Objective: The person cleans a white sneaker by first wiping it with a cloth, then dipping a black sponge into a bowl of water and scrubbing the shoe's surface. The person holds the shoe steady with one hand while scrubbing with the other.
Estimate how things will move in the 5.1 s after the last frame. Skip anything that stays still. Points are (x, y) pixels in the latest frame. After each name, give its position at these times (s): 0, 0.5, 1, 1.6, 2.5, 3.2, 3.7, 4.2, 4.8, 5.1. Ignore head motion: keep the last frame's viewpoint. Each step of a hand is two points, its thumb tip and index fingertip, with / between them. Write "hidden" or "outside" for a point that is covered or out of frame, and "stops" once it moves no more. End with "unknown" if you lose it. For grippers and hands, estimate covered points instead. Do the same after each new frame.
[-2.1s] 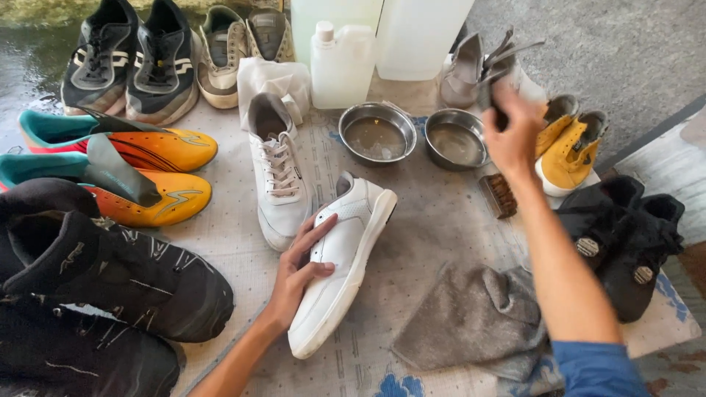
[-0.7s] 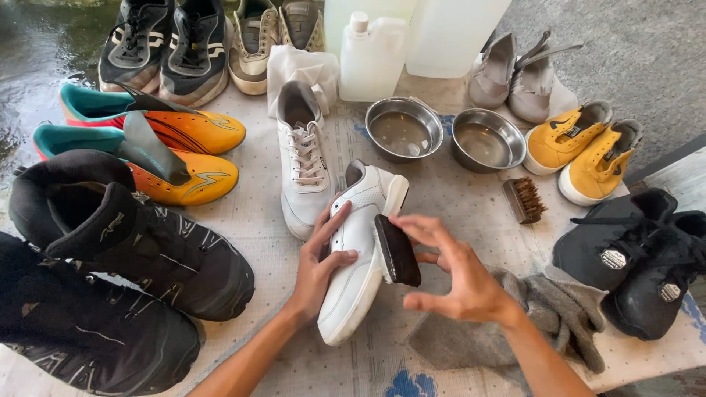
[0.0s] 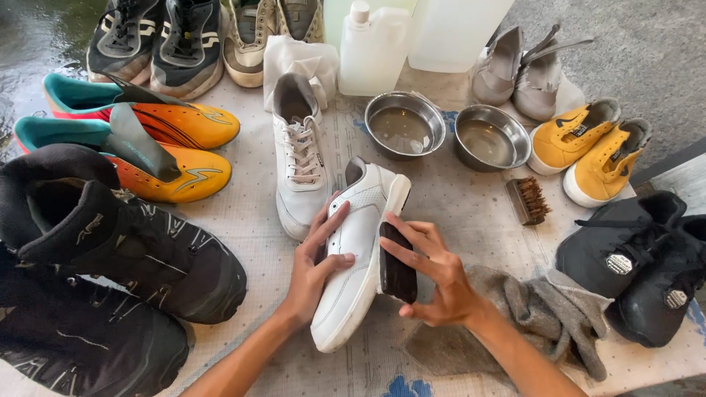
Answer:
black sponge block: (397, 262) (400, 254) (409, 235) (412, 234) (411, 229) (410, 232) (416, 231) (412, 238) (418, 224) (415, 226)
left hand: (352, 260)/(344, 200) (361, 265)/(357, 202) (368, 269)/(365, 203) (364, 266)/(363, 201) (359, 262)/(359, 202) stops
right hand: (399, 318)/(378, 244) (398, 300)/(385, 244) (400, 274)/(402, 226) (396, 270)/(404, 226) (394, 264)/(403, 219) (391, 267)/(401, 223) (396, 262)/(408, 222) (392, 275)/(402, 231) (398, 254)/(411, 216) (395, 260)/(406, 218)

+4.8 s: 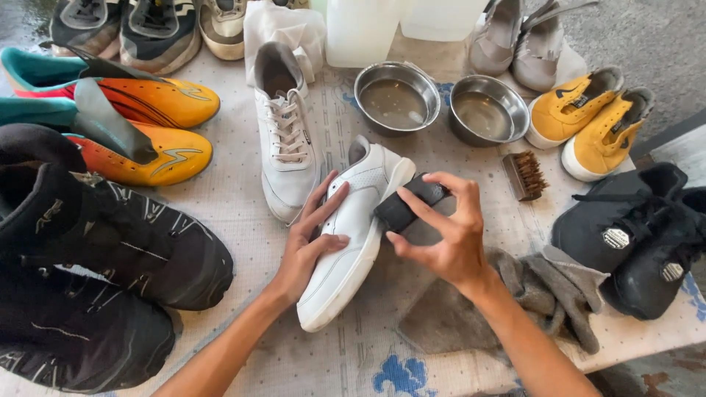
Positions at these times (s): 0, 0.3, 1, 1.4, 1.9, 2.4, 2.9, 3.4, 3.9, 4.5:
black sponge block: (410, 202) (407, 204) (384, 237) (396, 217) (390, 233) (387, 240) (389, 242) (400, 217) (393, 231) (393, 226)
right hand: (390, 234)/(403, 193) (387, 240)/(398, 196) (375, 284)/(371, 228) (381, 256)/(387, 205) (375, 282)/(378, 224) (375, 292)/(376, 233) (379, 292)/(380, 226) (382, 252)/(391, 205) (379, 280)/(376, 222) (379, 265)/(380, 218)

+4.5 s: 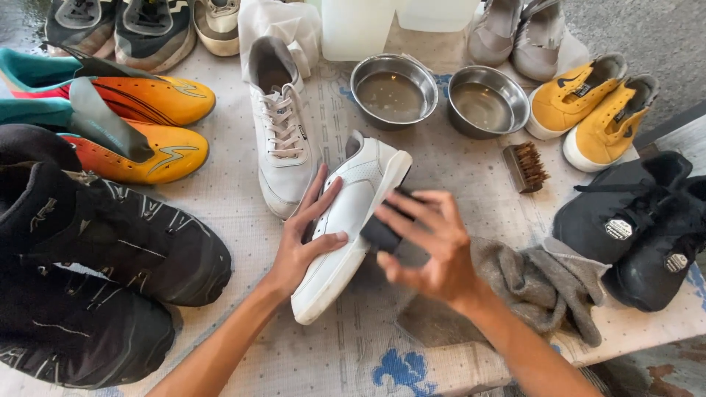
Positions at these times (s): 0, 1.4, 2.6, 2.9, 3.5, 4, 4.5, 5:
black sponge block: (389, 221) (394, 220) (388, 236) (381, 240) (388, 224) (390, 220) (378, 241) (399, 198)
right hand: (376, 259)/(376, 212) (379, 256)/(378, 211) (377, 278)/(371, 230) (369, 291)/(364, 237) (373, 269)/(369, 218) (374, 259)/(373, 213) (366, 296)/(365, 233) (377, 237)/(383, 191)

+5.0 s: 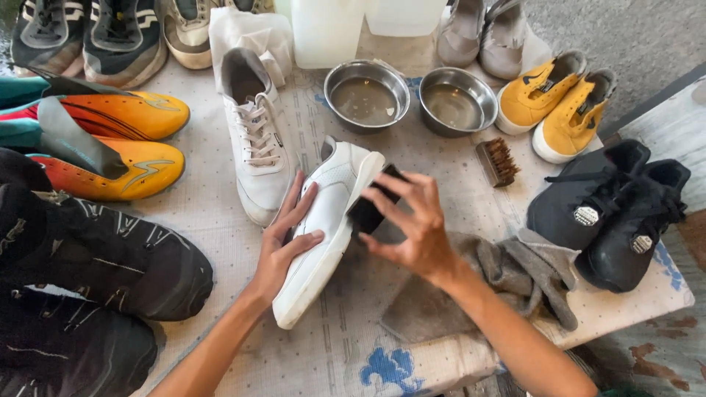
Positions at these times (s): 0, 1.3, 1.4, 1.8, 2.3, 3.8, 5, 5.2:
black sponge block: (375, 198) (373, 212) (377, 202) (368, 223) (372, 208) (365, 216) (364, 224) (377, 196)
right hand: (356, 238)/(359, 192) (362, 247)/(358, 208) (360, 236)/(361, 197) (359, 262)/(352, 218) (358, 247)/(357, 203) (356, 256)/(348, 211) (352, 267)/(349, 219) (356, 233)/(356, 192)

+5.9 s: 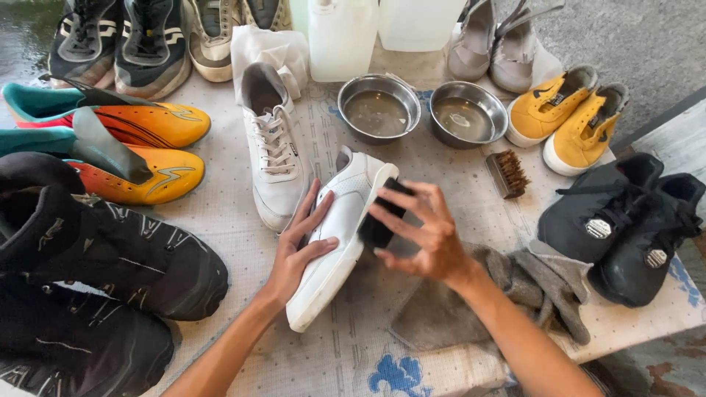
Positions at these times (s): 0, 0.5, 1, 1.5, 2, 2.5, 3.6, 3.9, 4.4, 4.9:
black sponge block: (385, 214) (382, 216) (377, 221) (372, 236) (369, 245) (375, 232) (384, 217) (379, 221) (380, 222) (357, 261)
right hand: (372, 254)/(367, 211) (369, 255)/(364, 212) (365, 257)/(364, 213) (361, 277)/(355, 234) (359, 288)/(350, 245) (362, 268)/(359, 229) (370, 253)/(369, 212) (367, 257)/(365, 211) (365, 257)/(363, 212) (343, 319)/(341, 255)

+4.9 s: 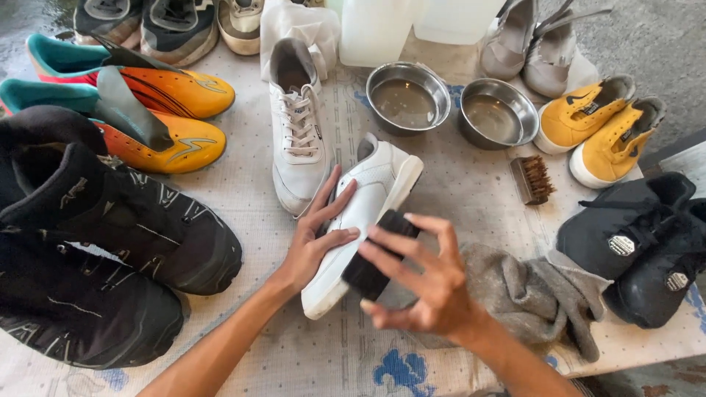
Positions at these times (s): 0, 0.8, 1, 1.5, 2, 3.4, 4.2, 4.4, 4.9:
black sponge block: (381, 255) (377, 261) (387, 248) (393, 238) (396, 235) (395, 241) (414, 234) (404, 248) (407, 250)
left hand: (355, 229)/(355, 181) (355, 230)/(358, 184) (358, 231)/(358, 184) (358, 231)/(357, 183) (358, 231)/(359, 185) (364, 238)/(362, 187) (372, 240)/(364, 182) (367, 237)/(364, 181) (371, 237)/(373, 186)
right hand: (361, 312)/(365, 247) (362, 317)/(363, 254) (363, 292)/(372, 233) (362, 284)/(374, 227) (367, 283)/(381, 226) (375, 283)/(383, 229) (401, 276)/(402, 227) (394, 295)/(391, 243) (396, 302)/(391, 243)

